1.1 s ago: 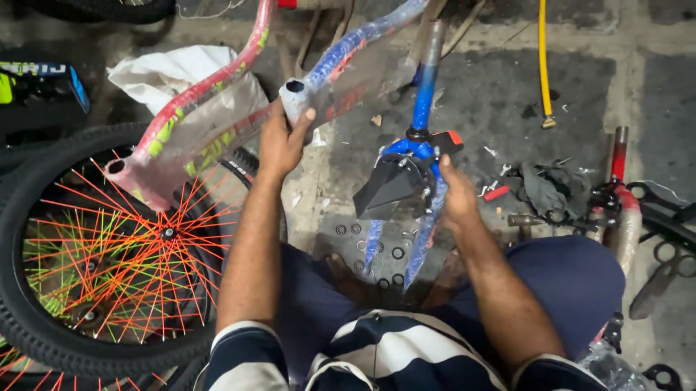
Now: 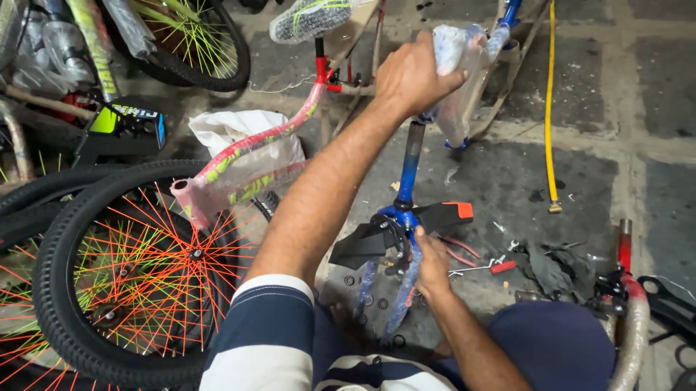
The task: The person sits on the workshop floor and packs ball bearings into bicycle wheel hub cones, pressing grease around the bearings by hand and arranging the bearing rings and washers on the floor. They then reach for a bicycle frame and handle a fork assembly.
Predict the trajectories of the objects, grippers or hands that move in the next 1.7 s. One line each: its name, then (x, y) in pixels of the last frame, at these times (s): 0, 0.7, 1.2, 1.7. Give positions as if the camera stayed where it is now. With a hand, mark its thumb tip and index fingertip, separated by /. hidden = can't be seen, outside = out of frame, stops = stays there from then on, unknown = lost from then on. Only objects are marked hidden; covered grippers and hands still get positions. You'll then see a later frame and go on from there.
blue plastic-wrapped bicycle frame: (476, 60) (460, 95) (456, 88) (451, 84)
blue bicycle fork with black mudguard: (402, 219) (404, 194) (402, 183) (398, 180)
left hand: (461, 75)/(424, 46) (461, 94)/(435, 72) (448, 110)/(412, 82) (437, 120)/(402, 93)
right hand: (421, 230)/(413, 245) (429, 205)/(417, 219) (425, 196)/(415, 212) (420, 195)/(409, 210)

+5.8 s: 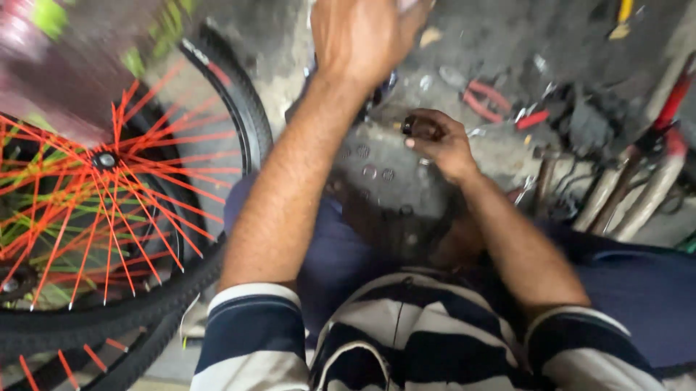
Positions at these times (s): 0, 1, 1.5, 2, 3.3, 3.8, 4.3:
blue plastic-wrapped bicycle frame: (408, 4) outside outside outside outside outside outside
small brown bottle with nozzle: (424, 128) outside outside outside outside hidden hidden
left hand: (425, 0)/outside (424, 8)/outside (427, 7)/outside (424, 15)/outside (418, 13)/outside unknown
right hand: (409, 144)/(412, 114) outside outside outside outside unknown

